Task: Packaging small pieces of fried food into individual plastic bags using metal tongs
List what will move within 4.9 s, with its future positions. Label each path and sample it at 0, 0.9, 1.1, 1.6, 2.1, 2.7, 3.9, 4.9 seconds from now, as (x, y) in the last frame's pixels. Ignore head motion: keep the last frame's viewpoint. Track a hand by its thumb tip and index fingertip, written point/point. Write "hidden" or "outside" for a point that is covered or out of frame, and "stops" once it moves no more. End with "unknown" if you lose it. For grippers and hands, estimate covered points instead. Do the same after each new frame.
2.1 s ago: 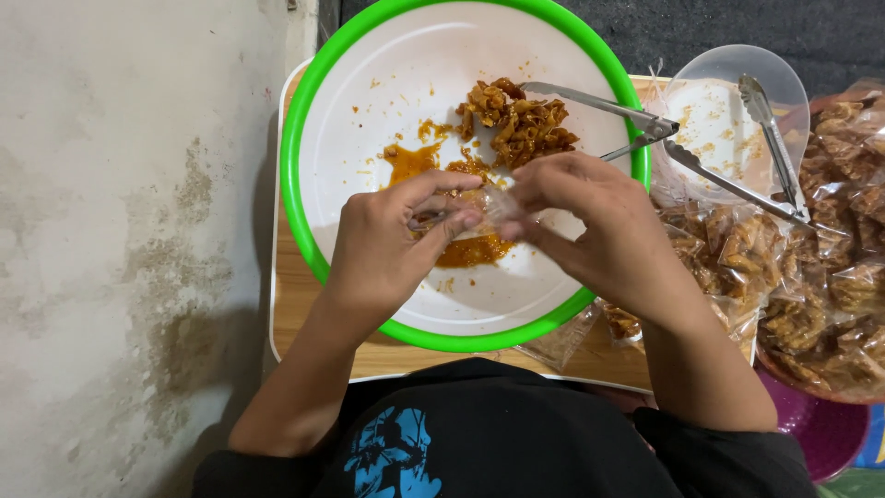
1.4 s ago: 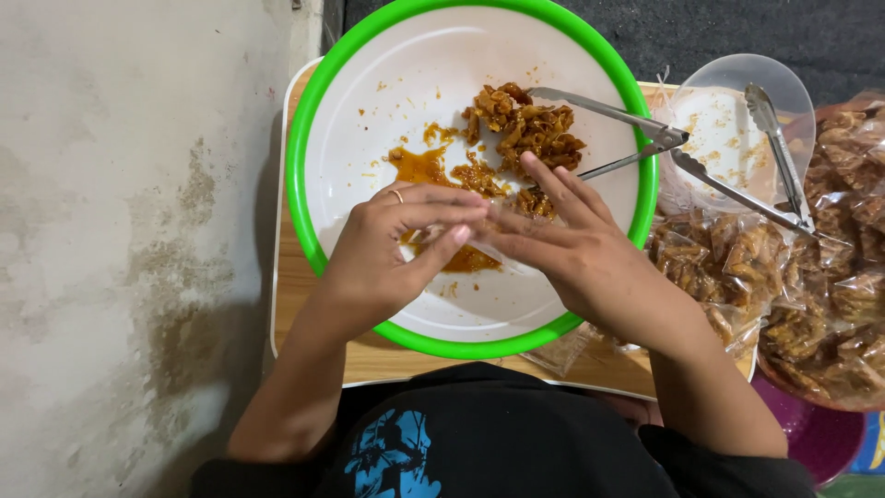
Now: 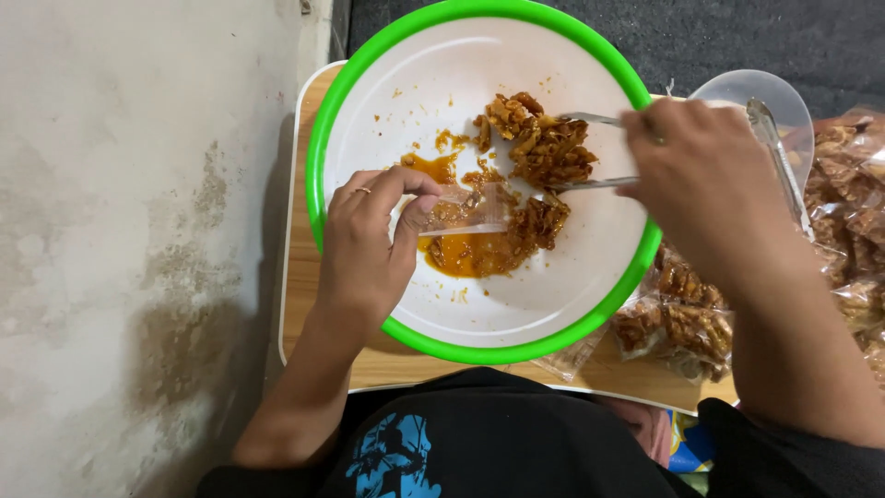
small clear plastic bag: (460, 210) (455, 205) (458, 206) (459, 202) (454, 188) (455, 192) (454, 193) (474, 212)
metal tongs: (629, 149) (569, 89) (557, 81) (631, 145) (566, 126) (565, 125) (582, 114) (602, 184)
large heap of fried food pieces: (550, 149) (550, 149) (550, 149) (542, 165) (551, 174) stops
small clump of fried food pieces: (509, 113) (480, 71) (445, 121) stops
left hand: (430, 193)/(433, 197) (421, 189)/(422, 195) (418, 191)/(422, 194) (421, 189)/(423, 195) (421, 188)/(421, 191) (423, 190)/(425, 192) (422, 190)/(425, 191) (461, 197)/(472, 199)
right hand: (619, 193)/(631, 113) (545, 112)/(556, 65) (532, 112)/(555, 49) (606, 171)/(609, 117) (537, 138)/(577, 146) (528, 141)/(565, 137) (558, 122)/(568, 90) (600, 205)/(588, 175)

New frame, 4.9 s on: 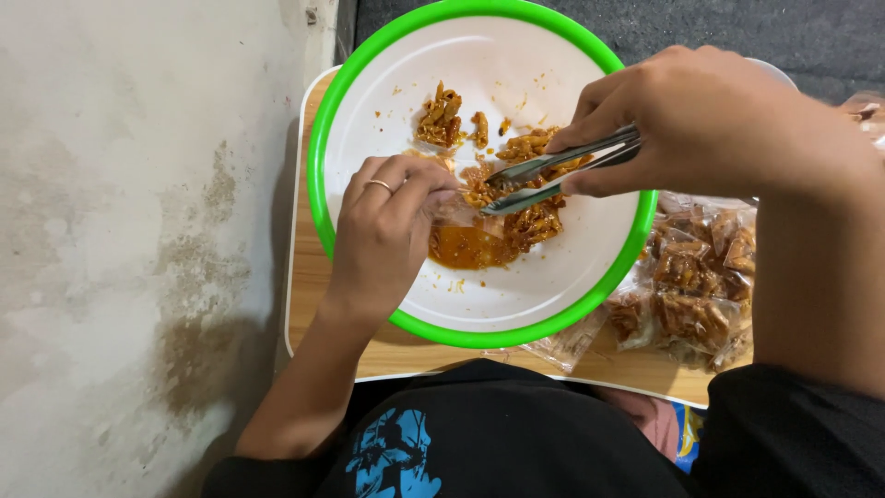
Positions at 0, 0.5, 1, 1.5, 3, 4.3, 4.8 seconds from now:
small clear plastic bag: (456, 196) (469, 196) (456, 199) (460, 193) (430, 164) (419, 145) (419, 147)
metal tongs: (574, 165) (544, 191) (540, 201) (547, 203) (532, 110) (570, 93) (622, 107)
left hand: (443, 183)/(454, 184) (452, 187)/(462, 186) (471, 203)/(419, 123) (461, 194)/(434, 136) (403, 165)/(377, 122) (384, 160)/(348, 121) (385, 163)/(350, 124)
right hand: (576, 187)/(566, 160) (540, 215)/(534, 170) (541, 221)/(534, 188) (557, 226)/(553, 187) (517, 119)/(534, 116) (550, 105)/(550, 80) (613, 120)/(619, 104)

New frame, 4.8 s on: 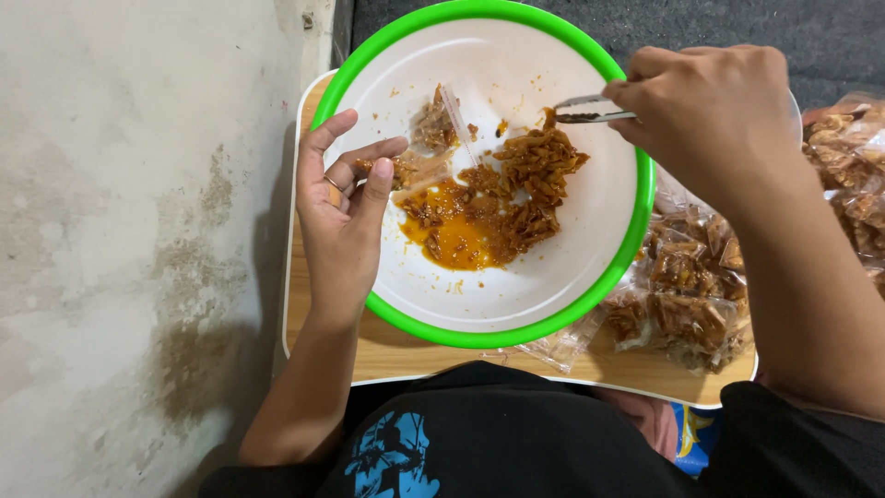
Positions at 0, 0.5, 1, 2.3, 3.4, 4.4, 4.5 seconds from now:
small clear plastic bag: (422, 147) (424, 147) (420, 152) (423, 152) (441, 180) (443, 189) (445, 190)
metal tongs: (622, 107) (638, 123) (543, 80) (597, 130) (590, 114) (602, 141) (610, 150)
left hand: (388, 163)/(353, 124) (391, 165)/(357, 125) (388, 165)/(357, 127) (401, 169)/(365, 122) (417, 185)/(390, 116) (439, 193)/(404, 119) (442, 195)/(407, 119)
right hand: (613, 120)/(619, 104) (682, 131)/(680, 157) (555, 101)/(568, 89) (593, 143)/(599, 99) (590, 129)/(589, 88) (605, 157)/(600, 116) (614, 165)/(606, 124)

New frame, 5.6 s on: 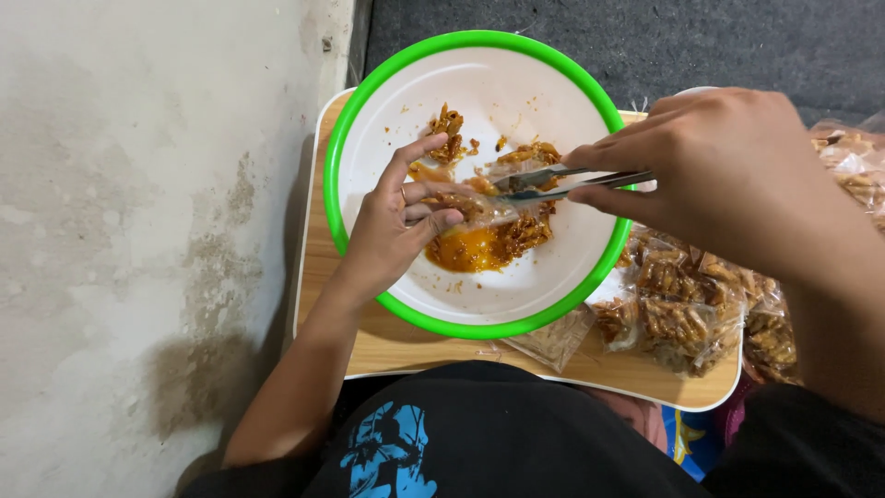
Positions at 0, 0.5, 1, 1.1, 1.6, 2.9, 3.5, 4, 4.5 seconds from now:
small clear plastic bag: (463, 202) (461, 203) (465, 211) (466, 211) (452, 179) (410, 147) (419, 148) (418, 147) (430, 161)
metal tongs: (574, 180) (507, 202) (504, 205) (506, 207) (608, 171) (500, 154) (507, 110) (521, 96) (634, 86)
small clump of fried food pieces: (444, 134) (444, 134) (444, 134) (444, 134) (444, 134) (447, 125) (448, 143) (447, 133) (500, 80)
left hand: (466, 213)/(448, 140) (465, 206)/(455, 170) (462, 209)/(460, 203) (462, 209)/(459, 204) (430, 177)/(429, 173) (391, 150)/(392, 152) (388, 155)/(390, 154) (386, 153)/(389, 151) (413, 163)/(412, 154)
right hand: (578, 192)/(571, 167) (532, 209)/(528, 189) (538, 204)/(532, 192) (543, 212)/(531, 194) (607, 188)/(604, 152) (514, 163)/(510, 150) (504, 132)/(497, 90) (524, 107)/(517, 82) (636, 96)/(629, 65)

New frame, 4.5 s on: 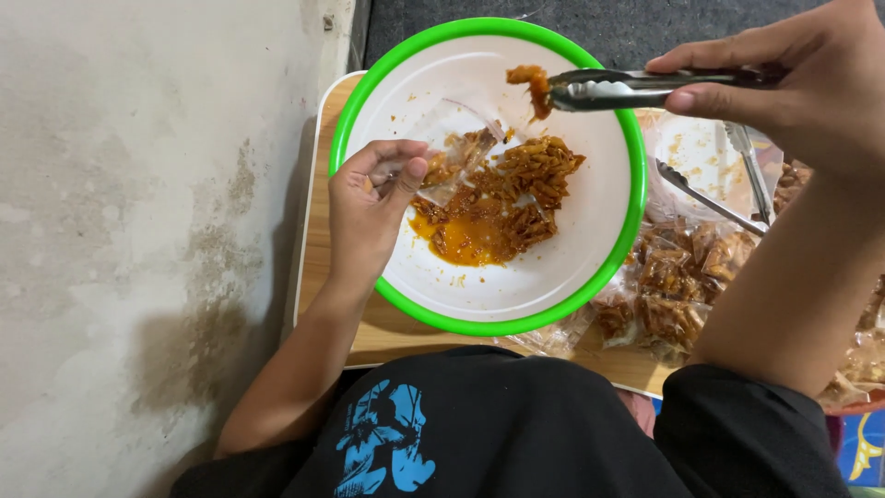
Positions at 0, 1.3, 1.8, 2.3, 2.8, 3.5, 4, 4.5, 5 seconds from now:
small clear plastic bag: (442, 159) (457, 165) (463, 186) (469, 193) (463, 195) (444, 179) (440, 164) (443, 158) (434, 158)
metal tongs: (657, 89) (591, 144) (561, 156) (570, 162) (553, 161) (517, 158) (551, 113) (586, 113) (564, 103)
small clump of fried food pieces: (531, 87) (481, 149) (465, 182) (472, 187) (451, 192) (427, 190) (427, 181) (432, 170) (428, 162)
left hand: (427, 161)/(424, 150) (435, 174)/(441, 161) (446, 183)/(459, 162) (451, 187)/(464, 163) (453, 188)/(452, 168) (423, 168)/(419, 165) (417, 157)/(417, 148) stops
right hand: (659, 99)/(653, 66) (600, 161)/(587, 118) (584, 167)/(567, 127) (582, 175)/(569, 139) (565, 177)/(551, 144) (527, 179)/(516, 154) (543, 128)/(550, 93) (558, 139)/(570, 91) (555, 104)/(555, 89)

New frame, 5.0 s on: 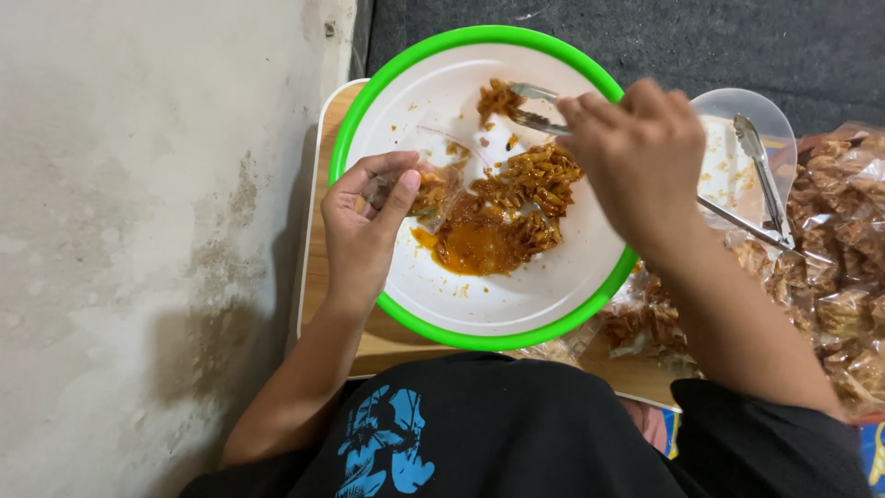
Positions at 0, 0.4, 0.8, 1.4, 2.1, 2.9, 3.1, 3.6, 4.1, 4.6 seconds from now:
metal tongs: (570, 116) (532, 162) (547, 143) (531, 179) (575, 131) (603, 157) (615, 139) (626, 152) (565, 226) (580, 157)
large heap of fried food pieces: (536, 177) (536, 177) (536, 177) (536, 177) (536, 177) (531, 161) (524, 143) (538, 175) (522, 176) (516, 166)
right hand: (560, 117)/(560, 101) (541, 175)/(529, 163) (558, 151)/(549, 138) (542, 189)/(529, 182) (568, 146)/(570, 112) (585, 171)/(594, 146) (601, 148)/(611, 128) (606, 179)/(635, 142) (555, 243)/(572, 219) (566, 158)/(581, 147)

